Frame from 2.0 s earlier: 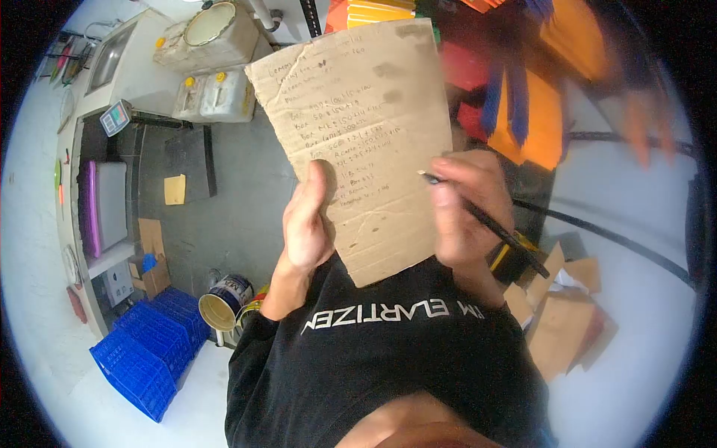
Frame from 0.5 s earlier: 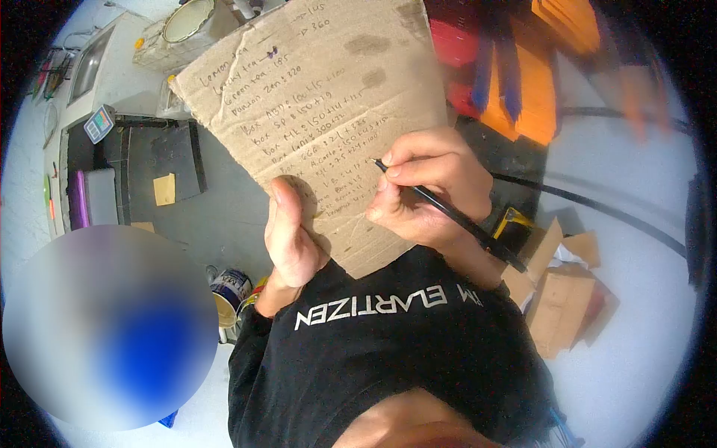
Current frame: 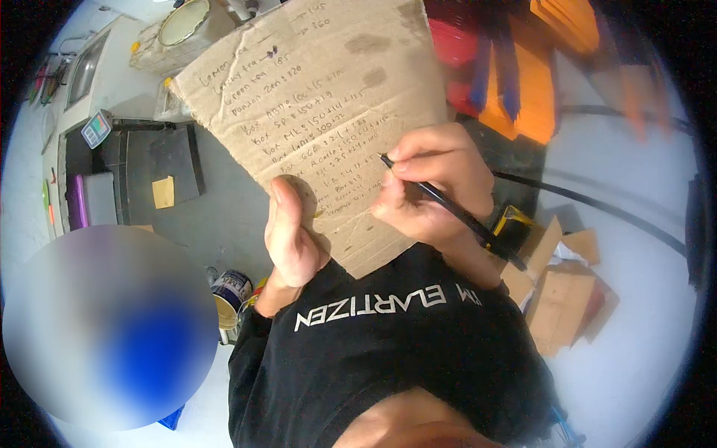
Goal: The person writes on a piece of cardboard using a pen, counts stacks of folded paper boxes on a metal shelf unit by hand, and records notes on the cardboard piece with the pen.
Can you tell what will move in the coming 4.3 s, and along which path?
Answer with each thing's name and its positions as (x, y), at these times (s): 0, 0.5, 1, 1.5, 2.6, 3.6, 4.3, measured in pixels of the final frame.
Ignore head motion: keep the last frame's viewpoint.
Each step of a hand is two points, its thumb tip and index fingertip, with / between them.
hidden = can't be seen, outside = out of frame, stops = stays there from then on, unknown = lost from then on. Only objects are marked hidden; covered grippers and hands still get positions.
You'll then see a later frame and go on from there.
cardboard piece with handwritten notes: (330, 129) (329, 109) (315, 138) (362, 126) (336, 101) (381, 83) (390, 80)
black pen: (454, 209) (466, 211) (456, 103) hidden hidden hidden hidden
left hand: (267, 184)/(301, 149) (264, 176)/(288, 146) (245, 110)/(282, 87) (312, 99)/(334, 91) (297, 95)/(320, 83) (352, 70)/(368, 65) (362, 66)/(375, 60)
right hand: (380, 173)/(398, 169) (388, 156)/(410, 152) (439, 115)/(435, 141) (398, 176)/(397, 158) (562, 46)/(582, 46) (583, 34)/(591, 30) (585, 25)/(590, 22)

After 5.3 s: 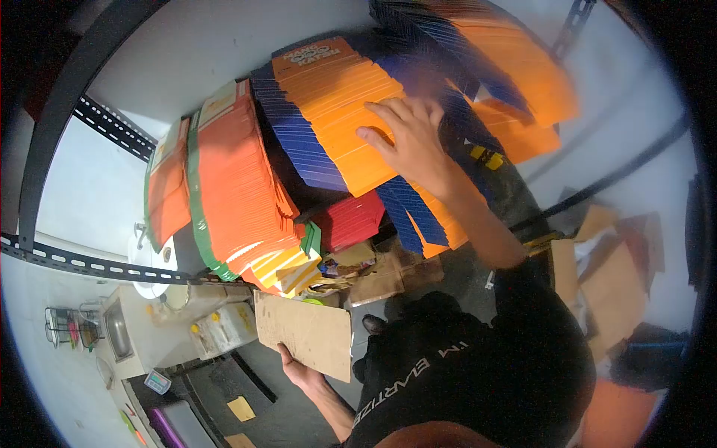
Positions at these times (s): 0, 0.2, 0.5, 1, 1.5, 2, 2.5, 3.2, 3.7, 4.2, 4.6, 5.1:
right hand: (364, 136)/(375, 112) (359, 135)/(373, 113) (355, 129)/(368, 106) (346, 123)/(360, 100) (340, 117)/(353, 93) (332, 111)/(348, 85) (326, 106)/(342, 75) unknown

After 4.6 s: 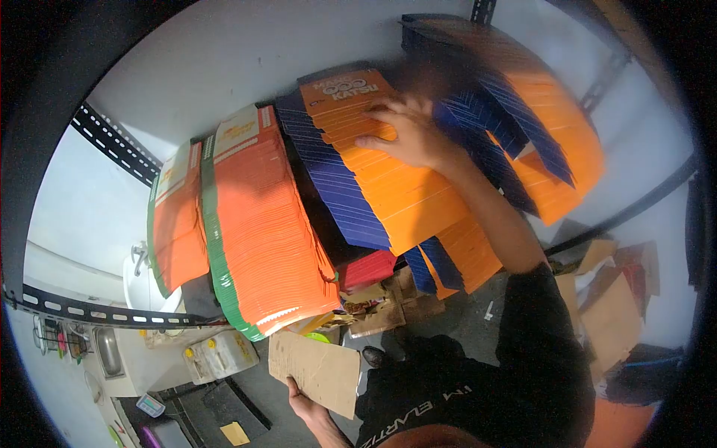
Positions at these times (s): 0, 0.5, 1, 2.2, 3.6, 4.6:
cardboard piece with handwritten notes: (316, 372) (316, 370) (316, 374) (364, 379) outside outside
left hand: (289, 378)/(298, 363) (288, 377)/(297, 361) (289, 385)/(297, 369) (333, 396)/(334, 378) outside outside
right hand: (364, 145)/(373, 114) (356, 145)/(368, 105) (352, 144)/(363, 103) (390, 179)/(387, 174) unknown

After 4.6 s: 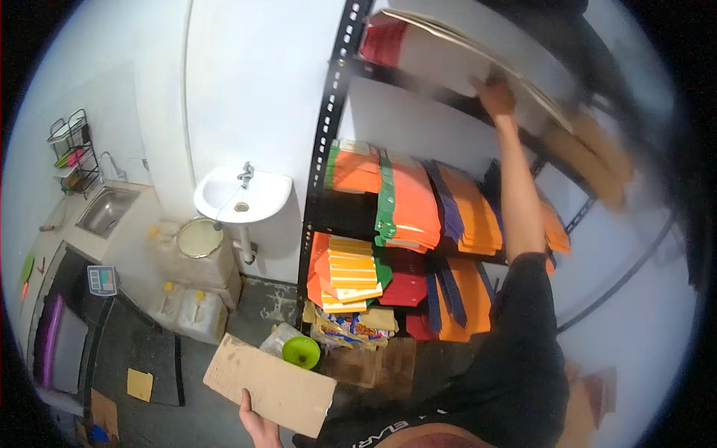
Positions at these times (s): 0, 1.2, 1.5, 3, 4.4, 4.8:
cardboard piece with handwritten notes: (270, 385) (303, 389) (290, 385) (296, 398) (301, 392) (302, 389)
black pen: hidden hidden (378, 352) (350, 391) (361, 391) (365, 389)
left hand: (242, 391)/(253, 377) (271, 384)/(283, 375) (266, 387)/(274, 378) (285, 410)/(284, 388) (287, 409)/(286, 392) (288, 406)/(289, 396)
right hand: (469, 77)/(491, 68) (321, 415)/(318, 415) (351, 361)/(348, 363) (311, 389)/(311, 383) (315, 388)/(322, 385) (318, 384)/(326, 381)

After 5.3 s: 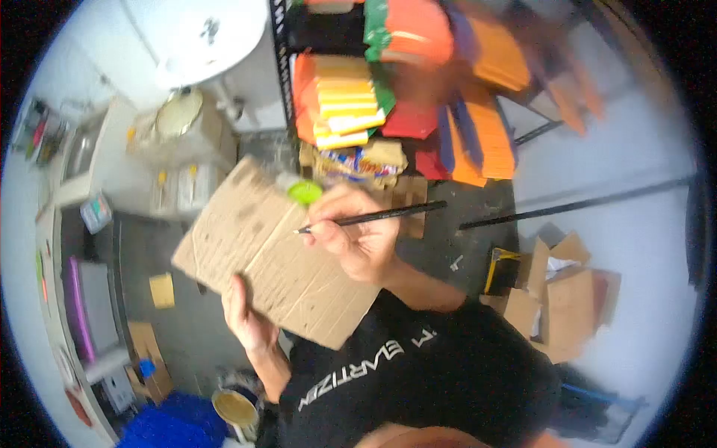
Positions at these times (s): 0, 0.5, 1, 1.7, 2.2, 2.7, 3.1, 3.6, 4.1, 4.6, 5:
cardboard piece with handwritten notes: (280, 255) (294, 267) (326, 280) (387, 341) (387, 351) (380, 348) (375, 320) (448, 278) (501, 306) (510, 333) (500, 342)
black pen: (374, 216) (346, 249) (381, 258) hidden hidden hidden hidden (512, 283) (556, 329) (550, 334) (554, 353)
left hand: (233, 278)/(235, 254) (284, 270)/(275, 258) (322, 286)/(323, 281) (389, 344)/(379, 350) (389, 351)/(380, 357) (382, 353)/(375, 356) (374, 327)/(372, 324) (454, 312)/(440, 289) (496, 351)/(493, 320) (505, 352)/(500, 321) (486, 351)/(488, 326)
right hand: (316, 223)/(317, 216) (324, 261)/(323, 240) (375, 249)/(370, 247) (389, 335)/(391, 331) (382, 343)/(384, 339) (392, 342)/(395, 338) (404, 304)/(402, 300) (509, 272)/(493, 265) (544, 310)/(553, 310) (535, 318)/(546, 317) (541, 336)/(552, 336)

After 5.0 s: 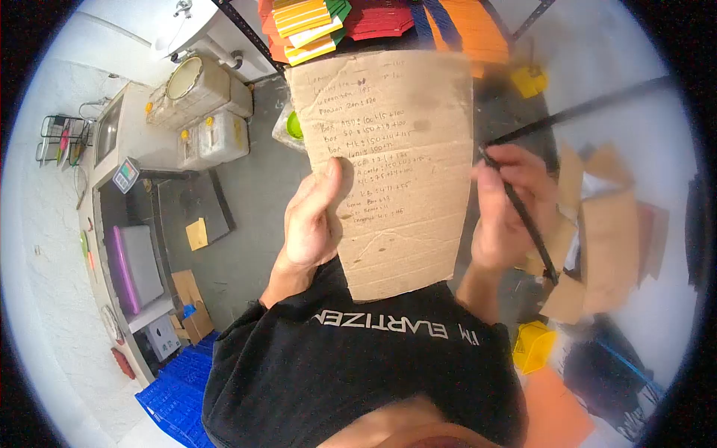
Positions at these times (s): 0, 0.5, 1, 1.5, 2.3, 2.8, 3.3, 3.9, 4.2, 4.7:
cardboard piece with handwritten notes: (387, 170) (387, 174) (400, 166) (407, 149) (412, 135) (409, 136) (391, 181) (420, 232) (410, 220) (387, 163)
black pen: (519, 209) (485, 230) (498, 225) (499, 203) (504, 187) (513, 183) (447, 191) (436, 201) (430, 206) (421, 215)
left hand: (331, 166)/(365, 147) (336, 182)/(372, 168) (377, 197)/(390, 167) (387, 178)/(398, 155) (390, 162)/(401, 138) (386, 164)/(398, 145) (374, 159)/(373, 157) (323, 229)/(322, 222) (325, 206)/(329, 200) (325, 149)/(345, 168)
right hand: (479, 169)/(498, 164) (436, 191)/(441, 180) (435, 179)/(450, 166) (437, 161)/(455, 153) (442, 142)/(465, 136) (454, 143)/(474, 137) (435, 180)/(434, 178) (431, 241)/(433, 246) (419, 236)/(417, 238) (408, 197)/(404, 192)

